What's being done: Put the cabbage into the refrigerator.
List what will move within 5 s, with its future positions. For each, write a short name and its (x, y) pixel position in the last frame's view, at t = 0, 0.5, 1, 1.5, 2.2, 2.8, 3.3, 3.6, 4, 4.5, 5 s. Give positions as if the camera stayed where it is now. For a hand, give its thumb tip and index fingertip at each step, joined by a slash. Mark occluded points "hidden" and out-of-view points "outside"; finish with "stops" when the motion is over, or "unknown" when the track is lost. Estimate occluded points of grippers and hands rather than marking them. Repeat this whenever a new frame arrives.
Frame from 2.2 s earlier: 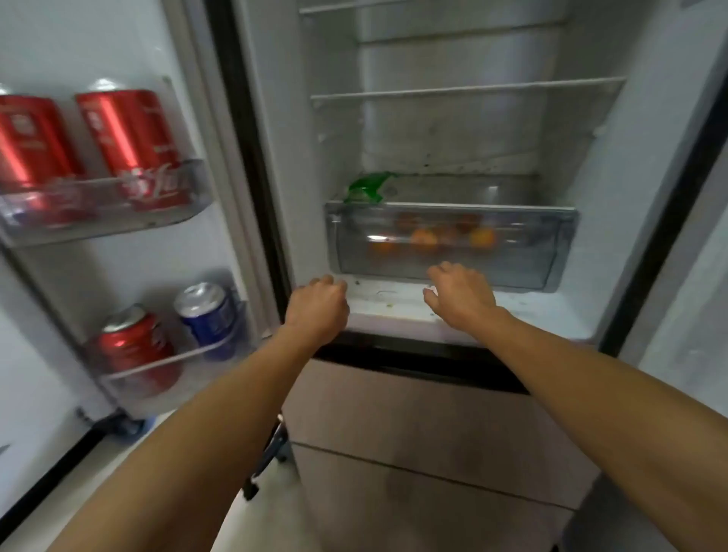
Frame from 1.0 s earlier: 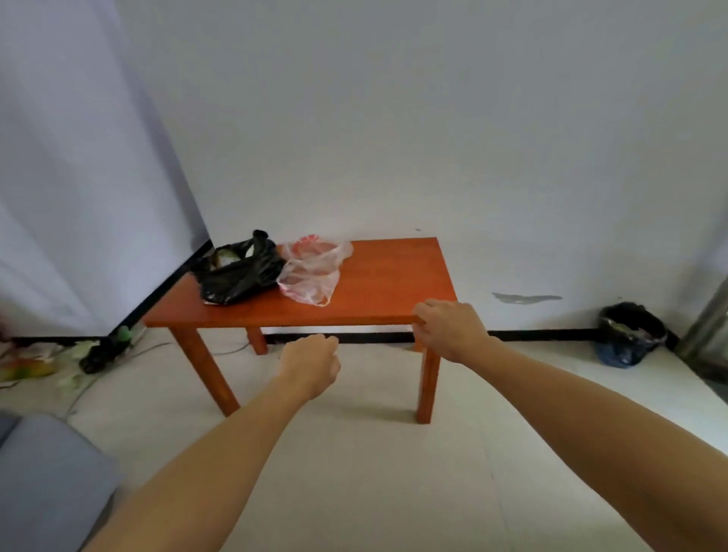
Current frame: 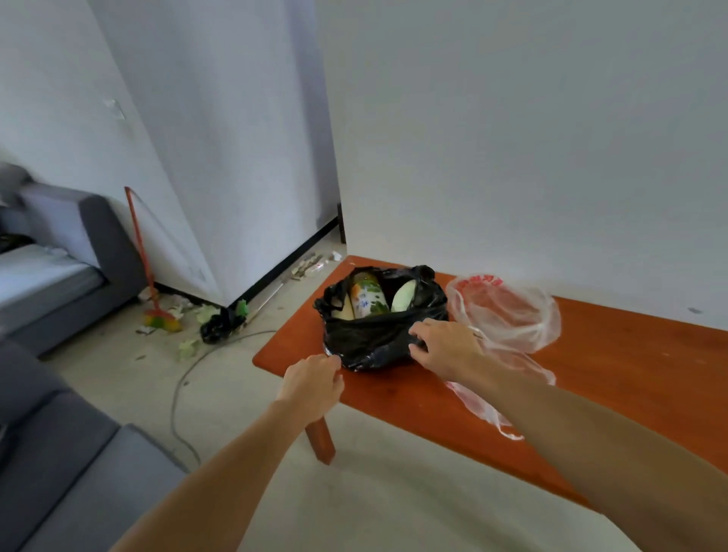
pale green cabbage: (404, 296) (404, 296) (404, 298) (413, 303) (415, 282) (385, 217) (390, 243) (429, 348) outside hidden hidden
left hand: (340, 366)/(338, 372) (333, 290)/(333, 294) (392, 273)/(391, 276) (417, 270)/(419, 283) (420, 252)/(422, 271) (381, 191)/(398, 198) (402, 223)/(430, 233) (466, 298)/(494, 338) outside unknown
right hand: (408, 338)/(407, 325) (375, 279)/(378, 278) (414, 286)/(428, 281) (434, 277)/(429, 297) (398, 280)/(441, 277) (403, 209)/(404, 224) (393, 244)/(452, 245) (411, 356)/(546, 394) unknown

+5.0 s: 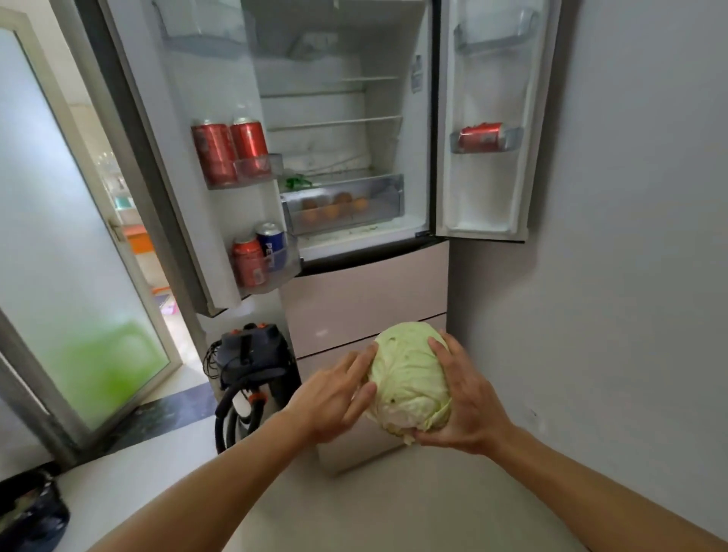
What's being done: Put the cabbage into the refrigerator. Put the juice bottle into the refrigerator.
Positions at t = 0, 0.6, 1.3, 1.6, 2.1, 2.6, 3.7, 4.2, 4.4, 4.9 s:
pale green cabbage: (408, 379) (383, 202) (367, 153) (360, 154) (354, 154) (357, 154) (351, 147) stops
left hand: (381, 379)/(375, 336) (365, 197)/(363, 175) (362, 151)/(360, 143) (351, 149)/(355, 146) (351, 147)/(349, 140) (346, 156)/(345, 141) (323, 227)/(318, 226) (258, 476)/(254, 489) outside unknown
right hand: (403, 432)/(426, 334) (386, 218)/(390, 165) (371, 166)/(369, 126) (363, 162)/(364, 126) (355, 161)/(354, 130) (363, 158)/(360, 133) (331, 218)/(325, 215) (271, 382)/(265, 379) outside unknown

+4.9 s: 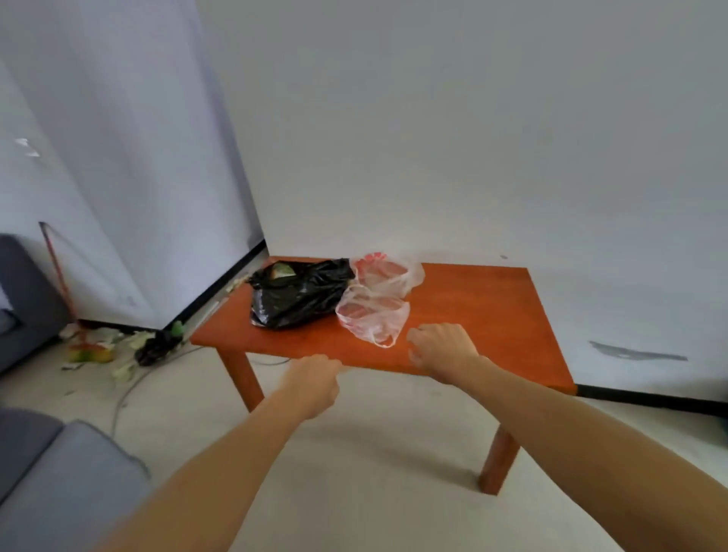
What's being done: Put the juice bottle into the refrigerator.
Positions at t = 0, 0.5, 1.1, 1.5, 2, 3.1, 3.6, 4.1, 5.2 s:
orange juice bottle: (282, 271) (282, 271) (282, 271) (278, 276) (281, 283) (284, 223) (323, 259) (435, 404) hidden
left hand: (335, 375)/(335, 371) (251, 295)/(249, 300) (245, 258)/(246, 262) (267, 269)/(281, 262) (273, 285)/(296, 274) (272, 236)/(292, 211) (307, 280)/(335, 242) (403, 396)/(463, 367) unknown
right hand: (410, 346)/(410, 340) (298, 280)/(302, 278) (281, 259)/(287, 257) (272, 283)/(297, 287) (271, 290)/(297, 287) (277, 242)/(301, 216) (316, 288)/(355, 249) (414, 463)/(505, 458) unknown

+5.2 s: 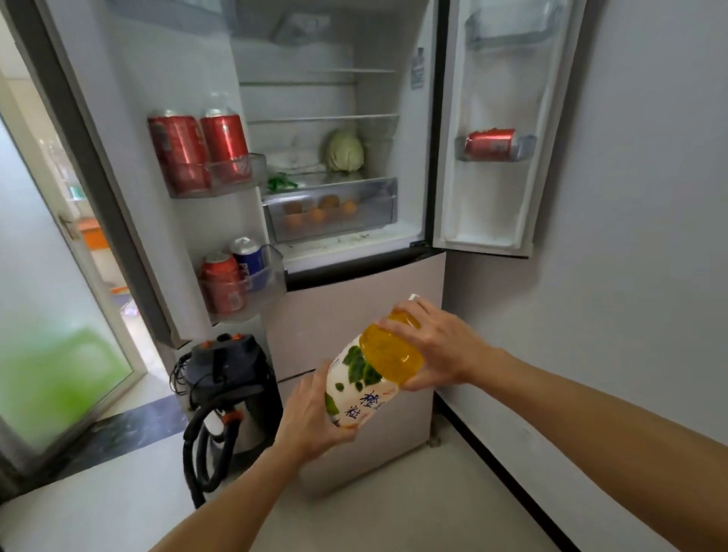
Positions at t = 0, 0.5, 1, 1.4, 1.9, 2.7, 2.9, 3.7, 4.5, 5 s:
orange juice bottle: (370, 366) (370, 213) (364, 110) (354, 87) (355, 91) (343, 93) (340, 94) (363, 93) hidden hidden
left hand: (360, 431)/(336, 366) (356, 254)/(343, 207) (350, 140)/(345, 89) (332, 112)/(331, 67) (325, 91)/(322, 91) (320, 111)/(308, 116) (320, 112)/(306, 120) (323, 135)/(318, 131) (249, 433)/(239, 439) unknown
right hand: (399, 391)/(380, 323) (388, 231)/(387, 181) (387, 133)/(394, 81) (366, 108)/(376, 66) (364, 106)/(379, 70) (346, 101)/(346, 83) (337, 103)/(340, 84) (356, 123)/(356, 115) (281, 344)/(266, 339) unknown

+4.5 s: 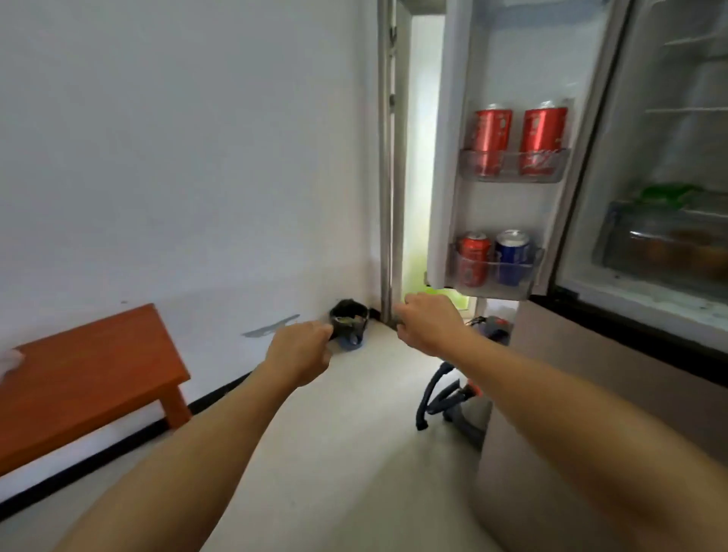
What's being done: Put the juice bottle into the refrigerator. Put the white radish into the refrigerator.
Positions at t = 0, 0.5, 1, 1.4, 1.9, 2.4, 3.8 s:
left hand: (324, 341)/(324, 340) outside outside outside outside outside outside
right hand: (400, 320)/(401, 311) outside outside outside outside outside outside

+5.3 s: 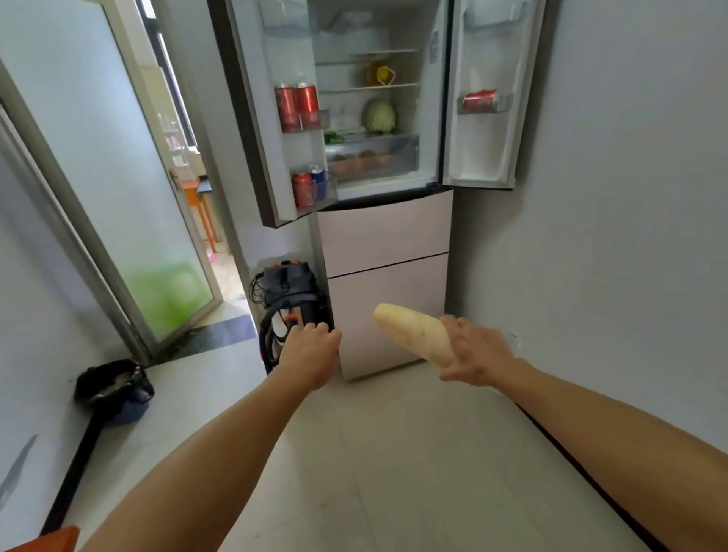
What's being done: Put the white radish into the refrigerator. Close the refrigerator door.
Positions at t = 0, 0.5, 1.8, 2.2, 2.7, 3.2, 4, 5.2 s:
white radish: (430, 339) (427, 227) (384, 113) (385, 126) (371, 135) (368, 131) stops
left hand: (331, 346)/(330, 342) (367, 237)/(364, 236) (354, 133)/(351, 130) (347, 132)/(340, 130) (341, 136)/(337, 135) (343, 136)/(336, 134) (371, 162)/(368, 162) (279, 184)/(270, 181)
right hand: (439, 371)/(444, 325) (433, 242)/(437, 214) (382, 118)/(384, 106) (373, 120)/(380, 121) (359, 123)/(364, 124) (360, 119)/(368, 118) (392, 149)/(394, 148) (322, 185)/(326, 179)

